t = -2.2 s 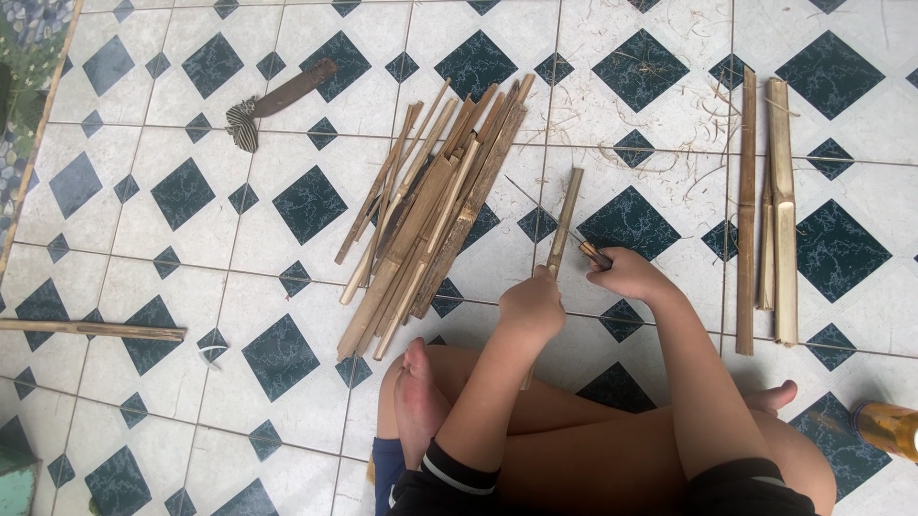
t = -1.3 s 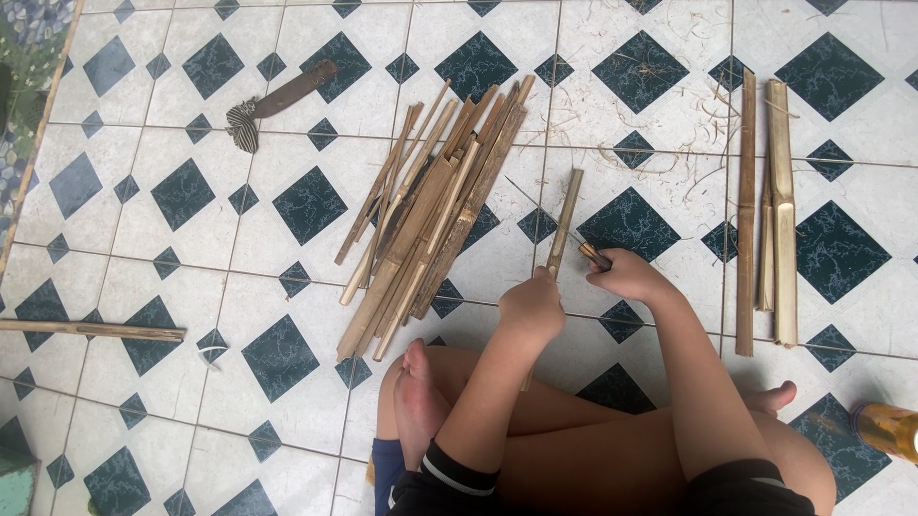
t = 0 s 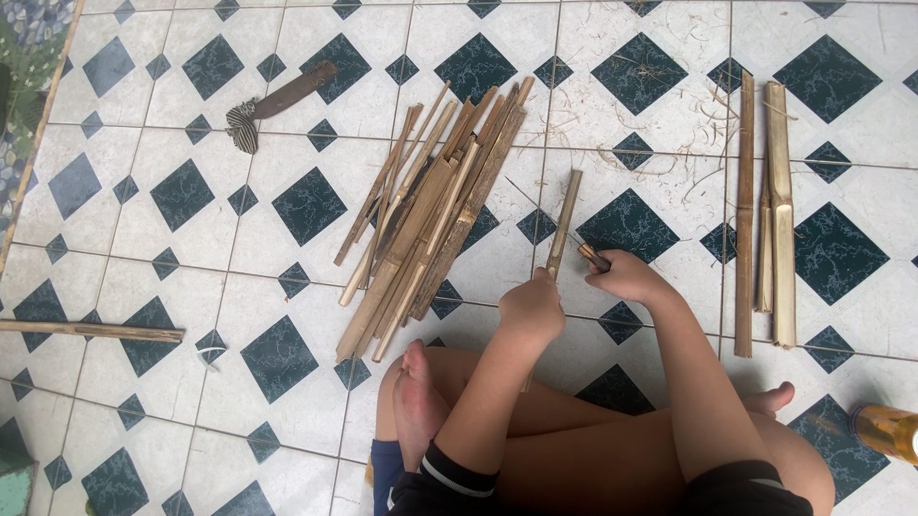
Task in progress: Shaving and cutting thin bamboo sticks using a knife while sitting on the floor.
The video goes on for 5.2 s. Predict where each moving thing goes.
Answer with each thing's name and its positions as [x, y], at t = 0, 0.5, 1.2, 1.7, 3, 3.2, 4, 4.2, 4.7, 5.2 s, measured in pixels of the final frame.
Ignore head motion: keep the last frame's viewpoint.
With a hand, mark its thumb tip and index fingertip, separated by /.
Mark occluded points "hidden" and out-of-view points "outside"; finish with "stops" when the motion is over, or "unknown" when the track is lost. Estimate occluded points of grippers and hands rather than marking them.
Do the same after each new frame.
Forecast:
knife with dark handle: [567, 234] [566, 233] [562, 231] [573, 227] [569, 230] [561, 240] [568, 231] [561, 237] [553, 247] [563, 237]

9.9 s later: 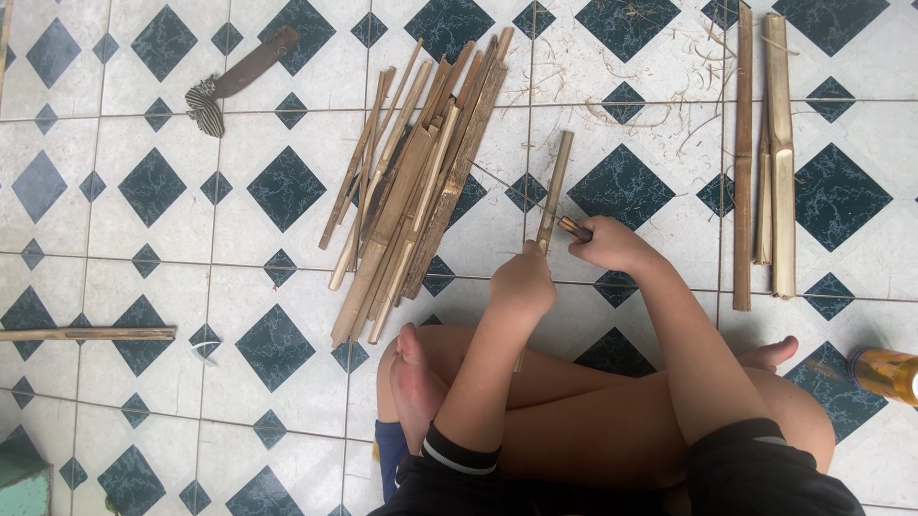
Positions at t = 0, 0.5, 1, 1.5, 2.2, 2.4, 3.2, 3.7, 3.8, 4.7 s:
knife with dark handle: [544, 211] [543, 209] [544, 208] [546, 209] [545, 208] [544, 207] [555, 196] [546, 205] [535, 213] [556, 192]
left hand: [544, 274]/[531, 264] [543, 276]/[530, 265] [542, 276]/[530, 265] [542, 275]/[531, 266] [542, 274]/[530, 266] [544, 273]/[531, 264] [542, 272]/[530, 263] [539, 274]/[527, 262] [537, 278]/[526, 263] [528, 290]/[524, 251]
right hand: [573, 245]/[582, 253] [572, 245]/[581, 254] [574, 242]/[587, 252] [573, 242]/[584, 252] [574, 242]/[585, 252] [574, 241]/[585, 251] [590, 230]/[593, 240] [578, 240]/[580, 246] [571, 243]/[574, 245] [584, 233]/[587, 230]

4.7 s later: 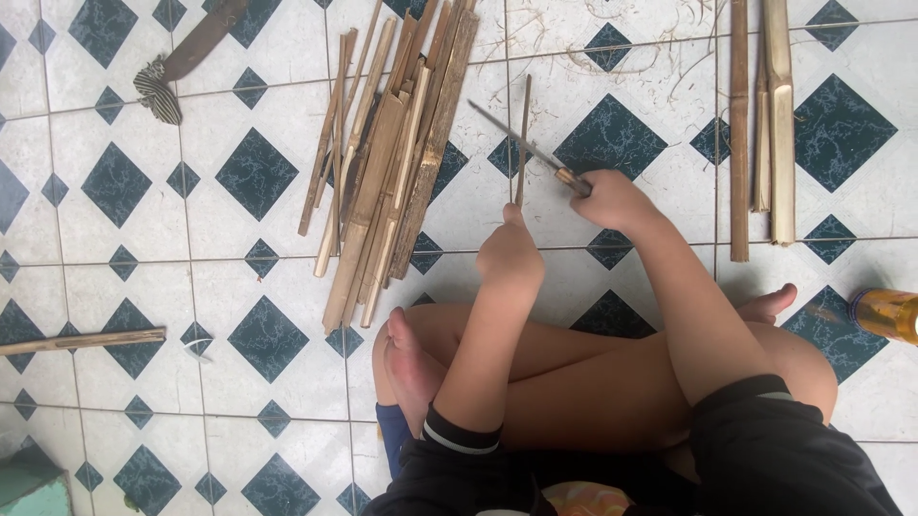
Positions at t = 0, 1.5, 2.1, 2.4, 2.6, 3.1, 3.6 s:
thin bamboo strip: [518, 205] [537, 219] stops
left hand: [518, 263]/[511, 223] [533, 255]/[524, 234] [535, 257]/[526, 234] [531, 258]/[523, 233] [531, 256]/[522, 230] [524, 273]/[520, 238] [526, 267]/[521, 237]

